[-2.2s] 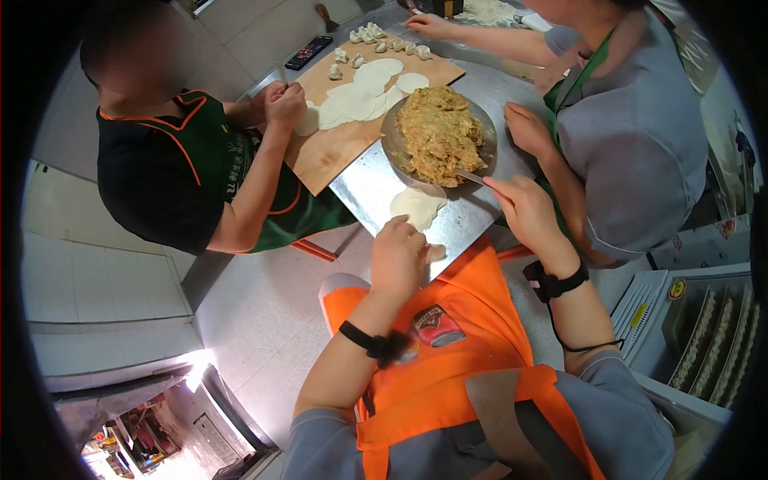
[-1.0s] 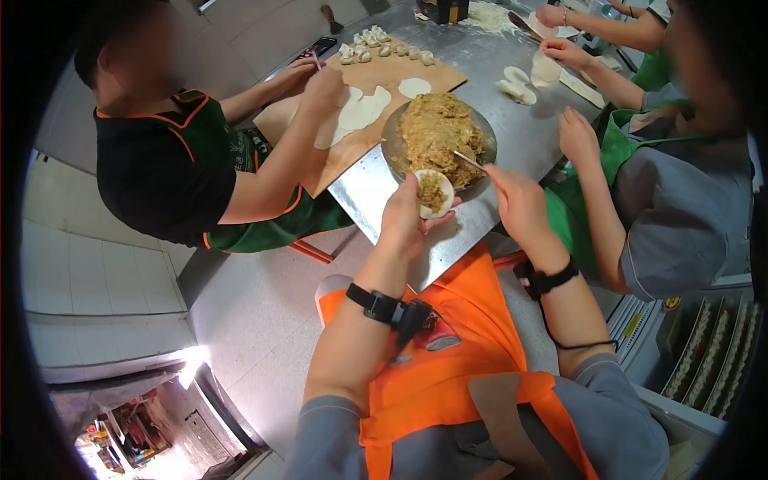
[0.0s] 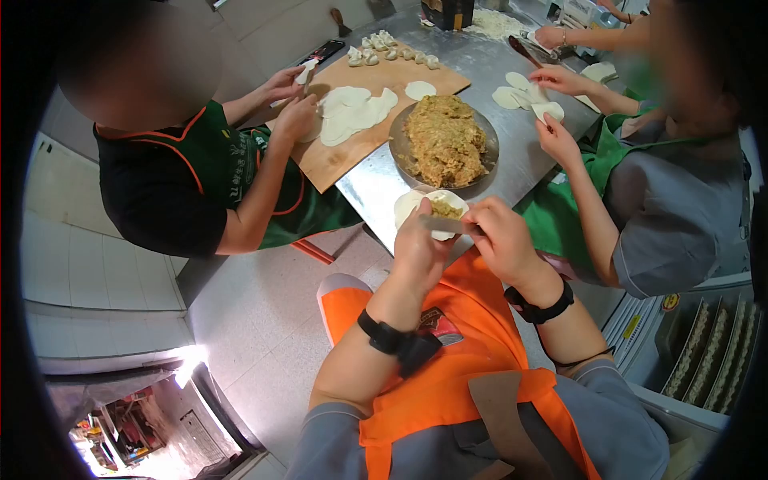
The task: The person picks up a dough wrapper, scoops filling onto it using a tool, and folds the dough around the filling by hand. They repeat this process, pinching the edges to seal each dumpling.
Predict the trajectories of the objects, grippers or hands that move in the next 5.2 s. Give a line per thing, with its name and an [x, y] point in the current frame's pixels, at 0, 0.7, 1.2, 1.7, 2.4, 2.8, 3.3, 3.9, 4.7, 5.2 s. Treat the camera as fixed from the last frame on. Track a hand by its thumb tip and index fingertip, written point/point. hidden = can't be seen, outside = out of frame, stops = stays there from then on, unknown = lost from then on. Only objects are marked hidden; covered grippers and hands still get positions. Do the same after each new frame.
flat metal filling spatula: [449, 224] [485, 209] [509, 225] [498, 223] [484, 219] [469, 214] [483, 213] [467, 208] [448, 180] [442, 192]
round white dough wrapper: [444, 212] [443, 255] [466, 285] [461, 299] [460, 267] hidden hidden hidden hidden hidden
round white dough wrapper: [410, 209] [410, 209] [410, 209] [410, 209] [410, 209] [410, 209] [410, 209] [421, 205] [426, 206] [424, 199]
left hand: [419, 198]/[444, 195] [466, 257]/[464, 237] [455, 260]/[487, 264] [448, 266]/[482, 265] [443, 263]/[440, 261] [433, 221]/[443, 223] [411, 217]/[404, 204] [418, 216]/[411, 215] [417, 188]/[433, 189] [404, 181]/[424, 183]
right hand: [474, 224]/[473, 219] [467, 242]/[469, 235] [469, 260]/[477, 258] [468, 273]/[462, 262] [469, 251]/[467, 252] [475, 243]/[468, 244] [487, 239]/[485, 244] [465, 230]/[467, 234] [470, 193]/[460, 183] [464, 208]/[454, 193]

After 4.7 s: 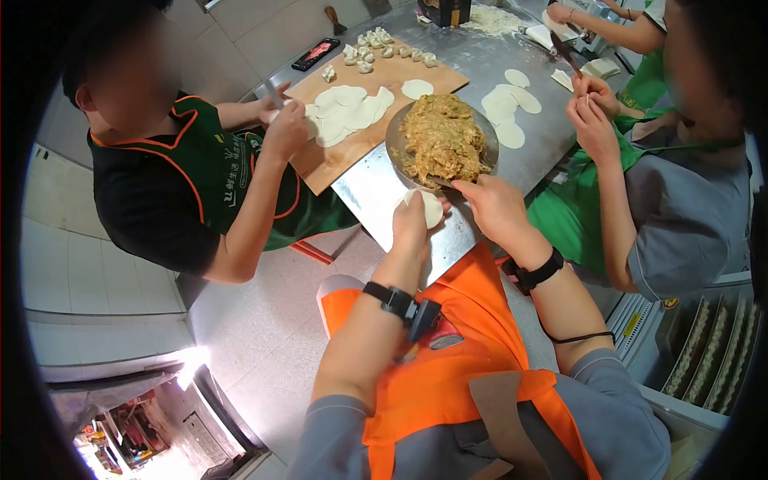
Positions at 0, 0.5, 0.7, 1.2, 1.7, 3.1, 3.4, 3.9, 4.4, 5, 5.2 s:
flat metal filling spatula: [446, 182] [440, 195] [434, 186] [436, 228] [441, 228] hidden [465, 305] [476, 298] [492, 253] [474, 234] [489, 225]
round white dough wrapper: [424, 209] [422, 201] [423, 199] [418, 209] [415, 227] [466, 308] [470, 356] [465, 331] [470, 302] [404, 92] [385, 49]
left hand: [415, 190]/[431, 191] [401, 183]/[421, 185] [402, 180]/[422, 183] [391, 198]/[420, 193] [392, 214]/[421, 206] [456, 295]/[485, 293] [471, 335]/[478, 322] [463, 311]/[475, 269] [457, 304]/[449, 302] [433, 242]/[445, 249] [401, 164]/[404, 157]
right hand: [469, 195]/[459, 185] [463, 212]/[452, 196] [457, 199]/[447, 189] [462, 241]/[450, 231] [466, 247]/[459, 238] [471, 293]/[476, 280] [471, 332]/[463, 307] [473, 312]/[474, 310] [484, 294]/[474, 292] [484, 264]/[475, 269] [490, 253]/[487, 258]

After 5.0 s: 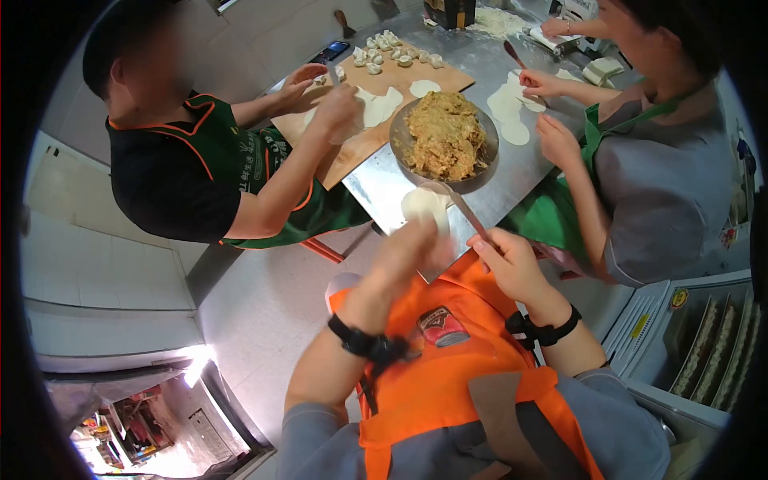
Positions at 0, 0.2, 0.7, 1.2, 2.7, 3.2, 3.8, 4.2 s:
flat metal filling spatula: [468, 214] [483, 205] [478, 207] [450, 187] [456, 176] [442, 194] [436, 203] [433, 218]
round white dough wrapper: [397, 85] [381, 47] hidden hidden hidden hidden hidden hidden
round white dough wrapper: [421, 205] [421, 205] [428, 204] [429, 230] [427, 192] [434, 193] [417, 204] [430, 215]
left hand: [428, 221]/[441, 229] [398, 149]/[401, 145] [416, 206]/[408, 200] [427, 227]/[431, 225] [410, 178]/[431, 181] [412, 173]/[437, 179] [396, 188]/[423, 184] [407, 201]/[438, 202]
right hand: [478, 242]/[471, 249] [484, 231]/[482, 237] [481, 229]/[480, 236] [451, 214]/[453, 215] [481, 195]/[472, 182] [475, 211]/[463, 198] [473, 221]/[466, 210] [459, 225]/[458, 218]

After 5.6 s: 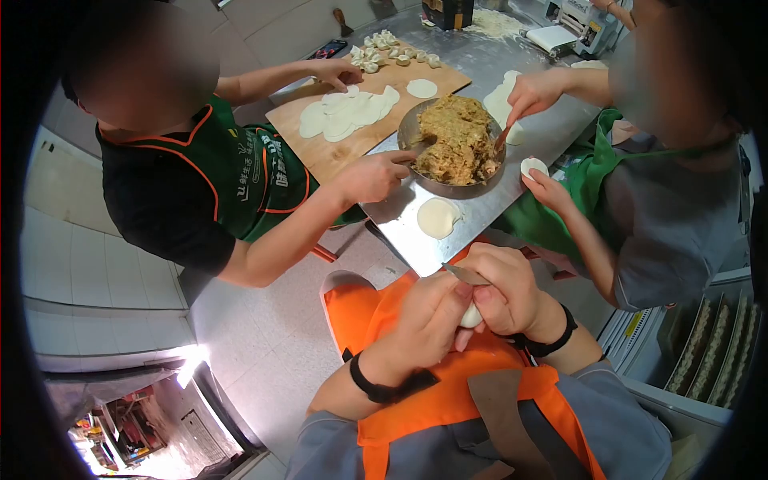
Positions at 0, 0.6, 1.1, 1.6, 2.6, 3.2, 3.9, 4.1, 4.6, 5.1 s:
flat metal filling spatula: [467, 275] [465, 255] [480, 212] [471, 215] [459, 205] [442, 211] [461, 202] [467, 205] [497, 171] [480, 182]
round white dough wrapper: [470, 314] [460, 284] [465, 261] [456, 266] hidden hidden hidden hidden hidden hidden
round white dough wrapper: [436, 217] [436, 217] [436, 217] [436, 217] [444, 224] [382, 224] [442, 244] [447, 247] [446, 218] [460, 200]
round white dough wrapper: hidden hidden hidden hidden [452, 222] [428, 238] [442, 217] stops
left hand: [466, 286]/[484, 306] [457, 258]/[470, 234] [452, 263]/[446, 263] [457, 266]/[462, 280] [442, 234]/[441, 225] [365, 222]/[371, 222] [431, 233]/[434, 228] [440, 248]/[443, 241] [438, 207]/[451, 203] [439, 176]/[460, 180]
right hand: [468, 296]/[464, 281] [471, 267]/[463, 260] [474, 248]/[468, 250] [478, 242]/[472, 249] [458, 227]/[451, 233] [446, 233]/[451, 234] [455, 238]/[460, 234] [460, 238]/[462, 234] [516, 188]/[510, 175] [501, 191]/[492, 186]

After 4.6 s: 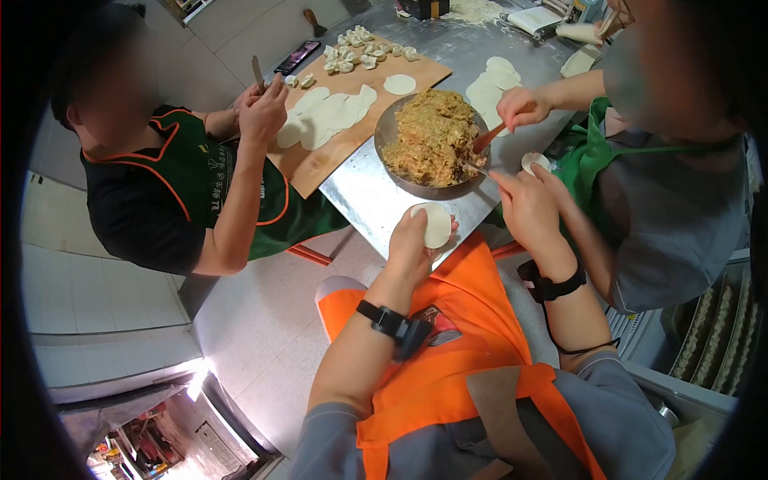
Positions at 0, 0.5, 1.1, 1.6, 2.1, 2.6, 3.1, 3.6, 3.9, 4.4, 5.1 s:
flat metal filling spatula: [482, 172] [465, 184] [479, 177] [439, 211] [433, 207] [427, 221] [453, 238] [423, 238] [419, 253] [426, 243] [467, 236]
round white dough wrapper: [432, 224] [445, 202] [446, 204] [432, 209] [428, 206] [405, 220] [394, 226] [403, 234] [402, 231] [414, 262] [413, 283]
left hand: [423, 213]/[436, 207] [422, 179]/[446, 181] [420, 184]/[445, 186] [409, 190]/[432, 190] [403, 189]/[428, 190] [383, 203]/[409, 205] [377, 208]/[396, 209] [377, 224]/[404, 216] [379, 225]/[406, 213] [399, 244]/[427, 236] [431, 279]/[430, 256]
right hand: [504, 189]/[497, 175] [488, 193]/[478, 187] [505, 182]/[496, 176] [474, 225]/[462, 213] [463, 224]/[449, 210] [466, 233]/[450, 220] [474, 249]/[465, 247] [459, 262]/[445, 246] [454, 266]/[442, 264] [445, 257]/[446, 249] [442, 265]/[443, 259]

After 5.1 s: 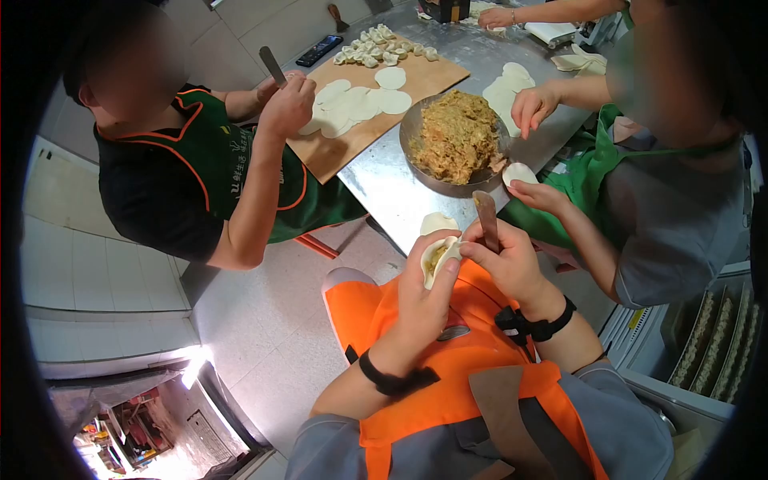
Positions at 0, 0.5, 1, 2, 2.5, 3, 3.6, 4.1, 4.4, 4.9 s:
flat metal filling spatula: [487, 221] [468, 230] [445, 240] [452, 237] [488, 207] [464, 213] [479, 174] [460, 192] [468, 183] [452, 214]
round white dough wrapper: [438, 259] [454, 283] [451, 296] [453, 270] hidden hidden hidden hidden hidden hidden
round white dough wrapper: [438, 226] [438, 226] [438, 226] [438, 226] [438, 226] [460, 252] [441, 209] [450, 198] [453, 196] [433, 201]
left hand: [452, 259]/[452, 238] [442, 263]/[473, 273] [440, 267]/[473, 266] [454, 271]/[465, 273] [434, 220]/[427, 209] [452, 241]/[450, 244] [437, 198]/[450, 199] [429, 176]/[448, 181] [435, 179]/[452, 184] [409, 187]/[438, 187]
right hand: [463, 248]/[463, 242] [457, 265]/[451, 246] [454, 272]/[455, 270] [460, 260]/[460, 263] [490, 234]/[489, 241] [463, 235]/[463, 230] [504, 188]/[496, 179] [492, 207]/[480, 197] [495, 192]/[482, 181] [481, 231]/[471, 221]

